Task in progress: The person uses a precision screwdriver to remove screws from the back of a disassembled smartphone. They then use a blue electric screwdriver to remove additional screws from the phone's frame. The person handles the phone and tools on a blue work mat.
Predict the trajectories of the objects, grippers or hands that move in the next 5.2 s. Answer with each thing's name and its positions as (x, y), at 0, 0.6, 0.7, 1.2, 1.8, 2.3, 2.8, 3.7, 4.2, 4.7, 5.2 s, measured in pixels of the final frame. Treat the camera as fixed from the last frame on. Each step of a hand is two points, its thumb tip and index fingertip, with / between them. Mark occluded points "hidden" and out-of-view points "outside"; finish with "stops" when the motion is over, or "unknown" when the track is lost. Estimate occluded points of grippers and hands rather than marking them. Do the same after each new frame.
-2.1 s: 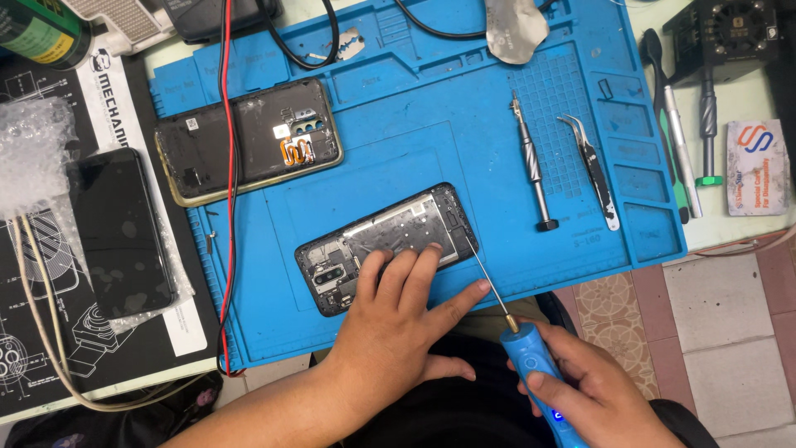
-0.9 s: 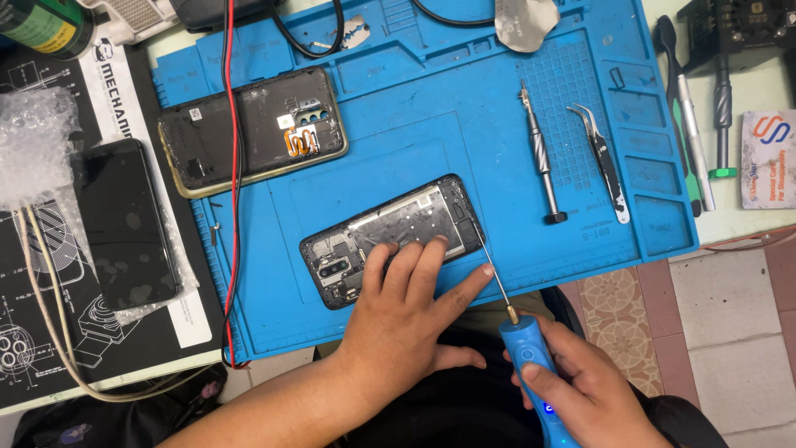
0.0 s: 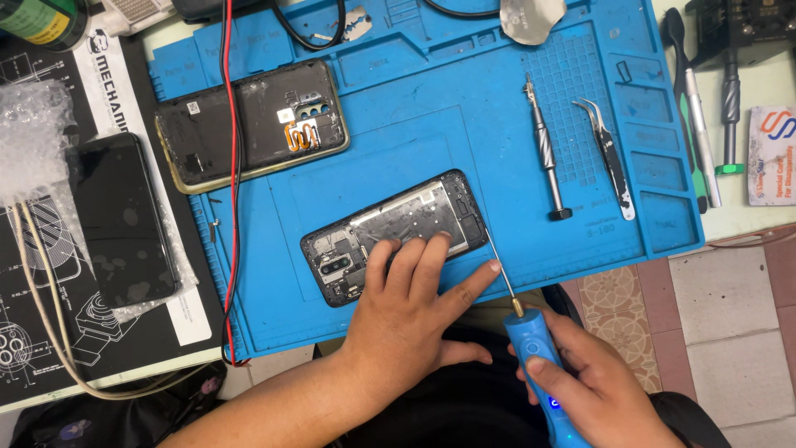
opened black smartphone frame: (394, 236) (393, 237) (393, 237) (391, 238) (394, 237) (395, 237) (394, 237) (394, 234) (392, 259) stops
blue electric screwdriver with thin metal rod: (539, 350) (536, 345) (538, 348) (537, 338) (540, 335) (543, 333) (546, 335) (547, 332) (540, 362) (525, 368) (524, 364)
left hand: (486, 366)/(496, 265) (488, 362)/(493, 262) (489, 362)/(492, 262) (491, 362)/(490, 256) (501, 360)/(490, 251) (502, 359)/(492, 251) (500, 356)/(493, 250) (487, 329)/(480, 233) (434, 303)/(446, 214) (473, 371)/(483, 288) (472, 370)/(487, 286)
right hand: (529, 362)/(523, 311) (532, 359)/(519, 311) (532, 361)/(520, 312) (527, 352)/(512, 300) (534, 349)/(520, 306) (537, 345)/(527, 305) (541, 348)/(534, 315) (541, 345)/(539, 311) (533, 382)/(527, 339) (519, 384)/(509, 340) (519, 380)/(512, 342)

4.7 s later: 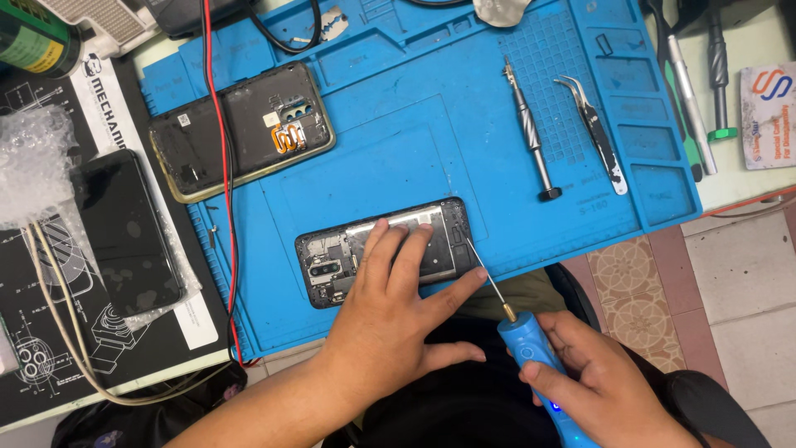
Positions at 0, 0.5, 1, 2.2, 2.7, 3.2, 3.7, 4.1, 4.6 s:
blue electric screwdriver with thin metal rod: (534, 353) (533, 350) (532, 358) (537, 347) (544, 343) (551, 342) stops
left hand: (478, 358)/(481, 275) (478, 358)/(485, 272) (471, 348)/(483, 267) (472, 352)/(474, 268) (476, 354)/(478, 263) stops
right hand: (528, 370)/(517, 326) (528, 366)/(520, 329) (527, 375)/(520, 338) (534, 366)/(524, 324) (542, 362)/(534, 321) (548, 361)/(537, 318) stops

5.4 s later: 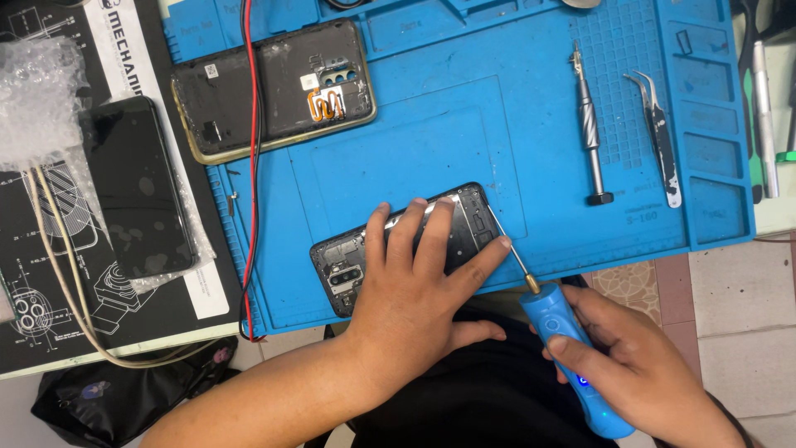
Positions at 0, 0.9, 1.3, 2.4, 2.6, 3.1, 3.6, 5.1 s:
blue electric screwdriver with thin metal rod: (558, 326) (561, 323) (559, 323) (562, 318) (561, 320) (566, 314) (566, 312) (659, 252)
left hand: (501, 338)/(508, 241) (504, 333)/(507, 239) (503, 332)/(503, 233) (507, 329)/(500, 231) (507, 328)/(497, 229) (512, 321)/(499, 221) (510, 317)/(495, 220) (456, 285)/(459, 197)
right hand: (554, 345)/(545, 304) (557, 341)/(546, 299) (553, 339)/(542, 298) (557, 337)/(541, 292) (554, 339)/(542, 300) (557, 328)/(545, 290) (554, 328)/(548, 298) (649, 281)/(641, 229)

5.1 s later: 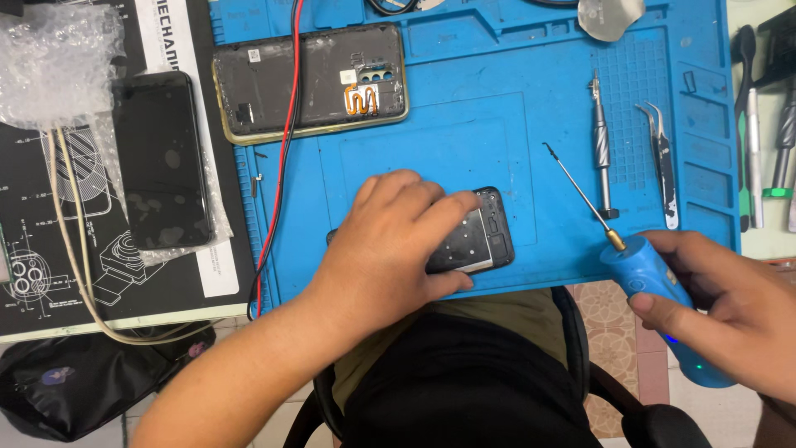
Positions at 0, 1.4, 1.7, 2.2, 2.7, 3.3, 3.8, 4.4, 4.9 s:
opened black smartphone frame: (422, 246) (366, 219) (366, 219) (366, 219) (366, 219) (383, 215) (415, 202) (404, 202) (397, 202)
blue electric screwdriver with thin metal rod: (647, 276) hidden hidden hidden (658, 290) (522, 260) (603, 287) (566, 392) (552, 380)
left hand: (462, 287)/(475, 202) (476, 403)/(460, 392) (448, 412)/(439, 397) (271, 166)/(263, 165) (277, 185)/(267, 155) (417, 293)/(345, 232) (433, 297)/(391, 223) (481, 357)/(475, 298) (479, 378)/(501, 300)
right hand: (637, 303)/(631, 253) (574, 386)/(583, 381) (597, 374)/(609, 362) (615, 287)/(623, 291) (632, 253)/(624, 266) (475, 222)/(466, 230) (589, 238)/(556, 261) (565, 404)/(537, 344) (542, 385)/(519, 333)

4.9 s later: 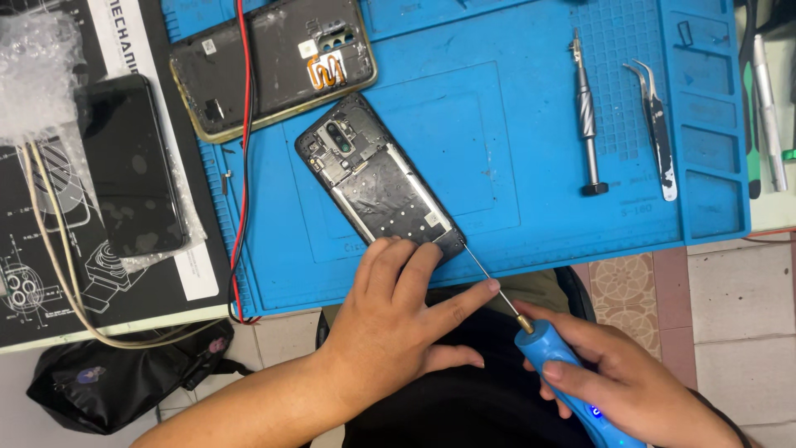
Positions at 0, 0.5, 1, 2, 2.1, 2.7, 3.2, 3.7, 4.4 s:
blue electric screwdriver with thin metal rod: (558, 362) (554, 365) (556, 372) (547, 367) (547, 368) (545, 361) stops
left hand: (476, 365)/(492, 285) (470, 364)/(487, 286) (467, 367)/(488, 292) (467, 365)/(487, 291) (466, 363)/(486, 291) (470, 357)/(483, 279) stops
right hand: (547, 369)/(524, 315) (542, 378)/(517, 315) (538, 384)/(519, 322) (545, 396)/(524, 318) (544, 393)/(524, 318) (537, 386)/(519, 308) stops

